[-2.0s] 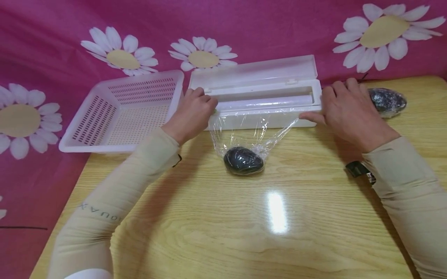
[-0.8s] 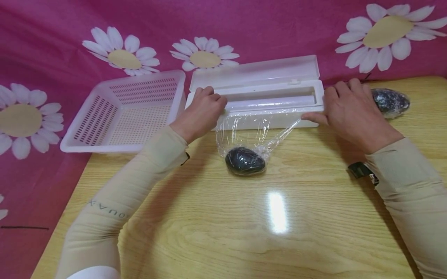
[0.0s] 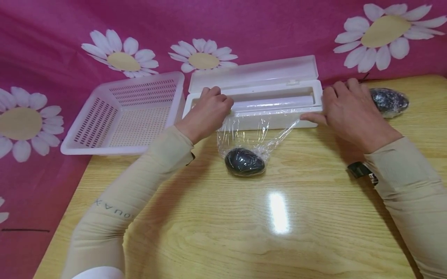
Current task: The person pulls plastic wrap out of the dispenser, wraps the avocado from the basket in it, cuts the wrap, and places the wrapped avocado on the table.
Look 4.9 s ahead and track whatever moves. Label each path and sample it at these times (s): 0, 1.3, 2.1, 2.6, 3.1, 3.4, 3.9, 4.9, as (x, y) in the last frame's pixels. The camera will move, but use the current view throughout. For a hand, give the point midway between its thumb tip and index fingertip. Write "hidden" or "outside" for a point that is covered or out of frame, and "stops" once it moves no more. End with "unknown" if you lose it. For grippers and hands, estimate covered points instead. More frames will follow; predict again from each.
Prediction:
sheet of clear plastic wrap: (253, 135) (260, 137) (264, 143) (267, 146) (270, 146) (268, 146) (268, 147) (269, 150)
left hand: (230, 111) (245, 107) (263, 110) (275, 109) (282, 110) (283, 109) (286, 110) (297, 111)

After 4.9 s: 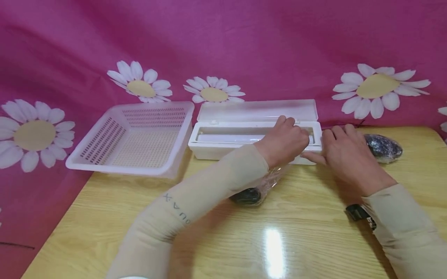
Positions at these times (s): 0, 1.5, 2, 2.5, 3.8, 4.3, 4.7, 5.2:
dark avocado: (247, 195) (247, 195) (247, 195) (247, 195) (247, 195) (247, 193) (246, 188) (242, 185)
sheet of clear plastic wrap: (270, 180) (269, 174) (263, 171) (261, 171) (251, 177) (250, 179) (248, 180) (244, 180)
left hand: (298, 144) (292, 136) (241, 154) (227, 166) (232, 175) (235, 185) (231, 182) (230, 180)
right hand: (316, 152) (314, 151) (314, 150) (301, 174) (272, 172) (271, 171) (269, 174) (261, 186)

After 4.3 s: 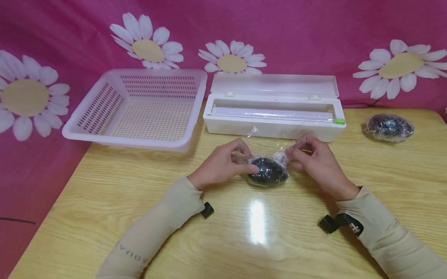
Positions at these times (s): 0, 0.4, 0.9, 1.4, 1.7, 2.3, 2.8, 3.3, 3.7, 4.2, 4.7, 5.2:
dark avocado: (267, 171) (265, 167) (262, 163) (262, 164) (262, 164) (261, 164) (261, 164) (263, 163) (263, 163) (265, 162) (262, 163) (262, 166)
sheet of clear plastic wrap: (270, 157) (267, 158) (264, 158) (268, 160) (270, 163) (264, 167) (264, 168) (261, 164) (263, 166) (265, 165) (263, 166) (264, 170)
left hand: (255, 163) (249, 160) (247, 158) (246, 158) (245, 158) (243, 157) (247, 155) (239, 145) (240, 162) (249, 169) (254, 154) (260, 165)
right hand: (291, 150) (289, 153) (283, 164) (296, 155) (292, 169) (282, 176) (268, 159) (270, 158) (270, 157) (269, 157) (269, 157) (268, 161)

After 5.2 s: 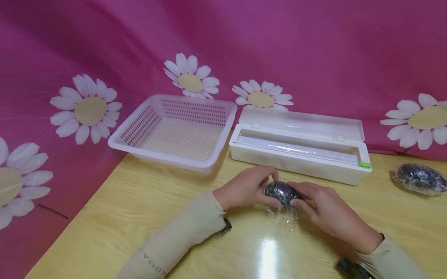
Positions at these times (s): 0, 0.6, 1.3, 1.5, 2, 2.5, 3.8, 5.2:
dark avocado: (283, 194) (283, 195) (283, 196) (284, 196) (286, 198) (287, 195) (287, 187) (288, 182)
sheet of clear plastic wrap: (284, 198) (283, 198) (283, 197) (284, 197) (286, 198) (287, 197) (287, 188) (288, 182)
left hand: (280, 193) (284, 193) (283, 189) (281, 191) (285, 194) (284, 192) (286, 181) (281, 177)

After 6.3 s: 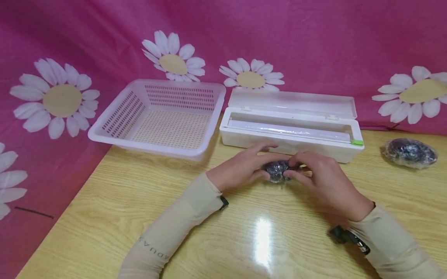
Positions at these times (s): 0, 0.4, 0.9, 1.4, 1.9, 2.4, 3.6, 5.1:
dark avocado: (279, 170) (281, 167) (279, 165) (279, 165) (280, 164) (279, 163) (278, 162) (305, 172)
sheet of clear plastic wrap: (279, 171) (281, 167) (279, 166) (279, 165) (280, 164) (279, 163) (278, 162) (305, 172)
left hand: (279, 166) (277, 162) (277, 163) (281, 164) (279, 163) (277, 159) (274, 161) (302, 169)
right hand: (287, 170) (287, 170) (288, 166) (287, 165) (287, 164) (288, 164) (287, 162) (317, 172)

